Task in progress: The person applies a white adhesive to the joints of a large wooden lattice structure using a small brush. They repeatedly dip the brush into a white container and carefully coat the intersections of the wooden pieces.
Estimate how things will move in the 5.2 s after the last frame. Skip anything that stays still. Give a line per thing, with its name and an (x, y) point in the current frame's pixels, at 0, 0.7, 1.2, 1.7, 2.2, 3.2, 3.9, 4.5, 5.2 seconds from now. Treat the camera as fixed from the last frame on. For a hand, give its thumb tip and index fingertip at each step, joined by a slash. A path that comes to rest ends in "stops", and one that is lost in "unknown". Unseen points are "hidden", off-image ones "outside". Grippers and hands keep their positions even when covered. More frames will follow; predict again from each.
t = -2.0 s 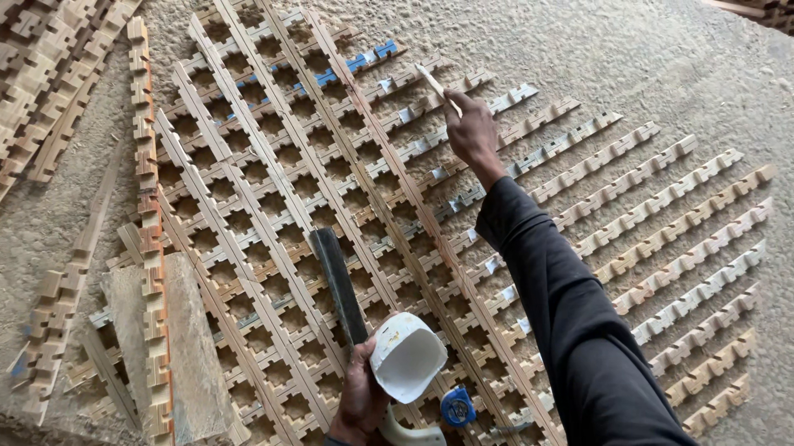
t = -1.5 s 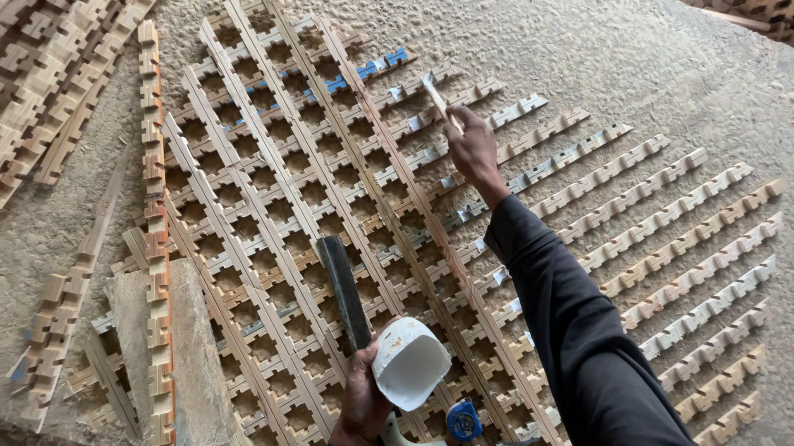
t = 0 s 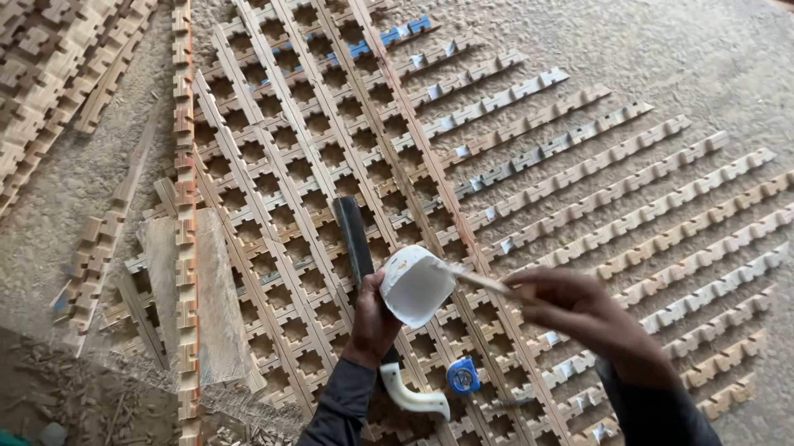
white plastic glue container: (417, 286) (451, 312) (418, 303) (406, 315) (410, 315) (406, 314) (412, 316) (422, 318) (422, 319)
flat wooden glue applicator stick: (481, 281) (475, 338) (509, 217) (506, 125) (488, 133) (479, 91) (522, 144) (510, 157) (562, 177)
left hand: (378, 271)/(405, 253) (427, 292)/(444, 264) (386, 283)/(408, 264) (371, 297)/(395, 277) (375, 296)/(399, 276) (372, 294)/(396, 274) (379, 296)/(402, 278) (389, 299)/(413, 278) (385, 299)/(411, 283)
right hand: (526, 314)/(504, 289) (496, 352)/(474, 336) (544, 239)/(522, 219) (517, 141)/(511, 132) (500, 150)/(494, 140) (481, 109)/(485, 101) (528, 159)/(527, 149) (518, 182)/(521, 166) (570, 218)/(576, 195)

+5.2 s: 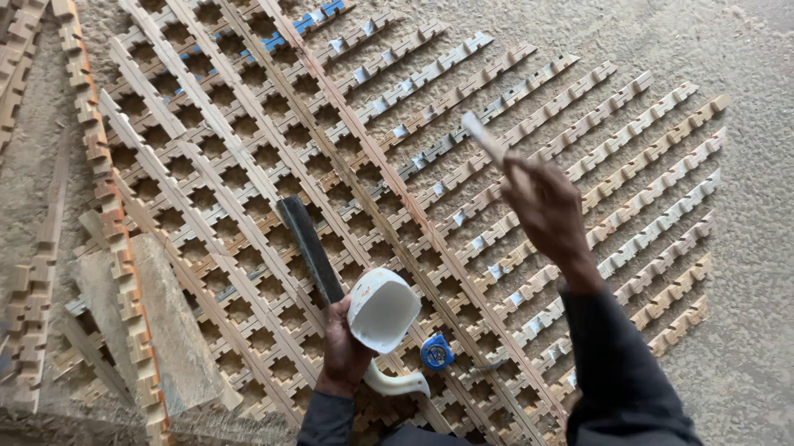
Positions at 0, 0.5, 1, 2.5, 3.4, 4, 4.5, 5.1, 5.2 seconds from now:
white plastic glue container: (383, 310) (420, 332) (433, 342) (398, 339) (404, 340) (451, 390) (460, 393) (449, 387) (448, 386)
flat wooden glue applicator stick: (491, 146) (455, 366) (458, 379) (478, 180) (492, 256) (481, 444) outside (515, 227) (510, 225)
left hand: (342, 297)/(369, 275) (384, 314)/(412, 288) (405, 323)/(422, 296) (363, 324)/(388, 298) (372, 324)/(396, 304) (422, 364)/(443, 341) (435, 372)/(450, 349) (425, 366)/(438, 337) (423, 364)/(435, 336)
right hand: (506, 186)/(508, 161) (478, 381)/(461, 361) (480, 389)/(459, 378) (497, 200)/(487, 188) (514, 283)/(502, 262) outside/(486, 441) outside (522, 246)/(518, 234) (517, 245)/(515, 233)

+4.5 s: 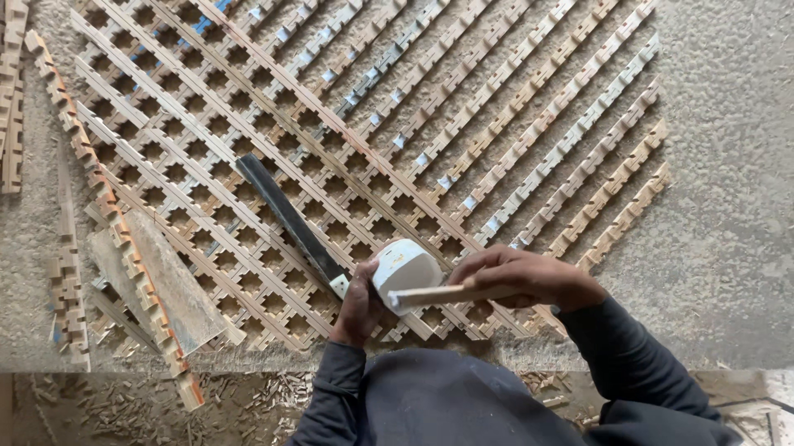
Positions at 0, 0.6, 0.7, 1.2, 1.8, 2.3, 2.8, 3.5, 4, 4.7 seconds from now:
white plastic glue container: (407, 275) (392, 269) (391, 269) (394, 271) (400, 271) (399, 272) (428, 300) (445, 302) (424, 296) (424, 294)
flat wooden glue applicator stick: (437, 295) (441, 128) (438, 128) (449, 139) (460, 149) (503, 131) (467, 339) (472, 343) (499, 173) (489, 185)
left hand: (376, 258)/(394, 243) (364, 252)/(378, 231) (361, 251)/(376, 232) (365, 253)/(380, 233) (372, 252)/(386, 232) (369, 256)/(384, 234) (396, 279)/(416, 261) (421, 283)/(433, 261) (398, 274)/(412, 257) (398, 271)/(412, 255)
right hand: (465, 284)/(442, 291) (450, 143)/(447, 134) (449, 145)/(446, 136) (464, 159)/(460, 145) (476, 170)/(471, 163) (513, 157)/(508, 142) (485, 349)/(473, 339) (496, 338)/(481, 337) (519, 186)/(511, 178) (500, 204)/(494, 192)

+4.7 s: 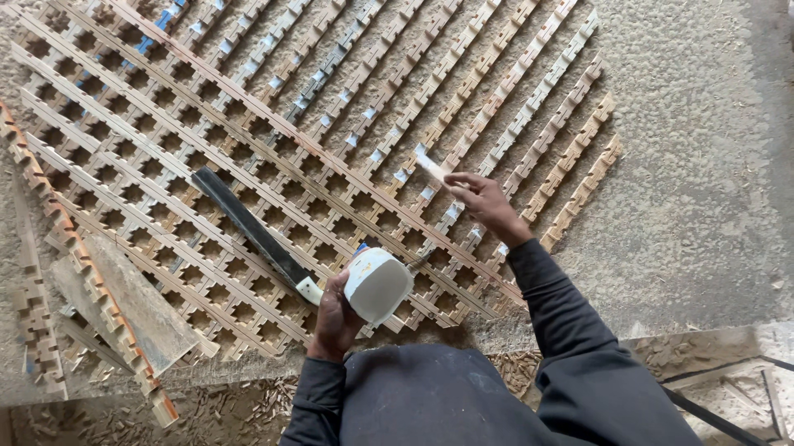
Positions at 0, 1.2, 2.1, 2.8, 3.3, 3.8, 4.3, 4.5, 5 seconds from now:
white plastic glue container: (377, 286) (399, 320) (368, 273) (367, 279) (373, 279) (384, 278) stops
flat wooden glue applicator stick: (438, 172) (438, 378) (479, 234) (469, 178) (502, 204) (496, 199) (494, 196) (496, 190) (527, 198)
left hand: (348, 266)/(364, 250) (361, 314)/(382, 279) (335, 271)/(355, 248) (337, 278)/(355, 258) (346, 276)/(366, 256) (353, 278)/(373, 260) stops
right hand: (451, 191)/(444, 179) (472, 404)/(450, 390) (501, 250)/(485, 231) (488, 196)/(481, 184) (516, 223)/(510, 202) (515, 223)/(508, 207) (519, 220)/(511, 205) (531, 202)/(514, 195) (554, 209)/(539, 204)

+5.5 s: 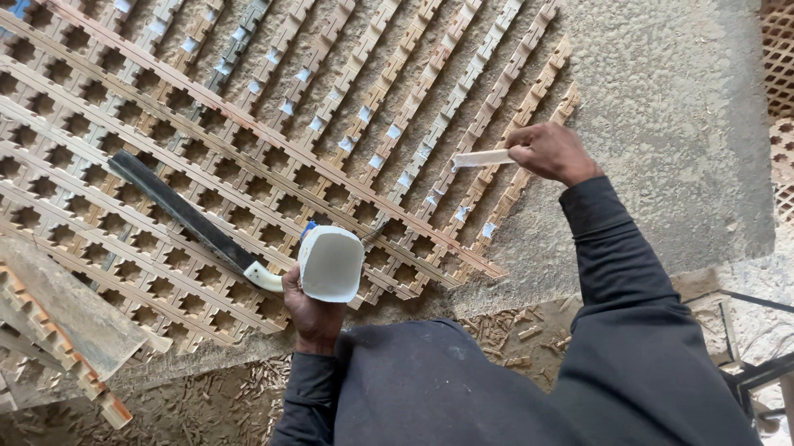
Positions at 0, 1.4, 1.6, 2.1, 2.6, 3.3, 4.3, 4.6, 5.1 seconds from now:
white plastic glue container: (331, 264) (384, 271) (382, 269) (368, 268) (374, 268) (377, 268) (393, 273) (399, 280) (399, 278)
flat wooden glue applicator stick: (485, 157) (392, 291) (418, 285) (514, 206) (503, 195) (527, 214) (435, 306) (422, 300) (434, 313)
left hand: (296, 265)/(317, 243) (354, 254)/(369, 233) (347, 249)/(370, 231) (337, 257)/(359, 242) (343, 256)/(366, 243) (346, 258)/(368, 244) (358, 254)/(382, 241) (373, 266)/(389, 238) (370, 259)/(387, 236)
right hand: (521, 155)/(506, 151) (422, 291)/(422, 292) (458, 276)/(434, 276) (526, 224)/(521, 209) (519, 213)/(516, 206) (543, 237)/(542, 226) (469, 307)/(447, 305) (433, 305)/(433, 315) (462, 306)/(441, 313)

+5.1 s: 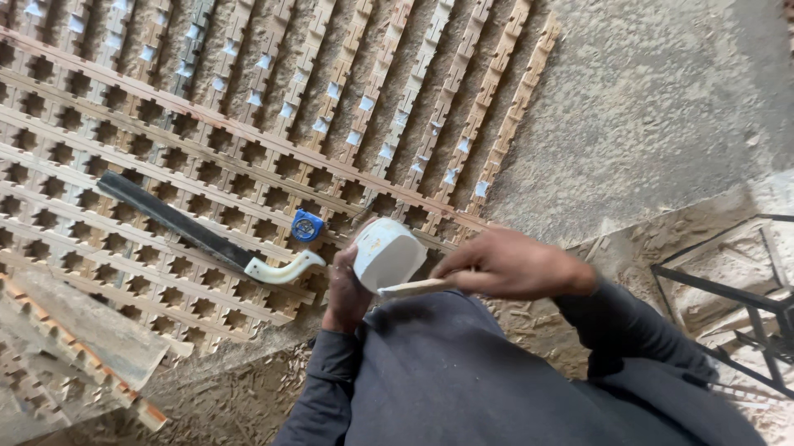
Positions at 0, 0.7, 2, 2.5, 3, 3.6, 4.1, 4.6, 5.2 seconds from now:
white plastic glue container: (388, 256) (384, 255) (371, 249) (330, 227) (280, 190) (216, 195) (212, 194) (219, 195) (223, 195)
flat wooden glue applicator stick: (419, 286) (530, 169) (439, 233) (323, 236) (255, 207) outside outside outside outside
left hand: (354, 242)/(372, 216) (350, 240)/(370, 219) (337, 236)/(353, 211) (289, 217)/(305, 191) (236, 183)/(260, 161) (170, 200)/(197, 171) (165, 200)/(196, 172) (174, 200)/(201, 171) (177, 200)/(209, 173)
right hand: (445, 274)/(428, 285) (552, 189)/(549, 172) (476, 245)/(465, 236) (340, 233)/(345, 241) (257, 183)/(281, 196) outside outside outside outside

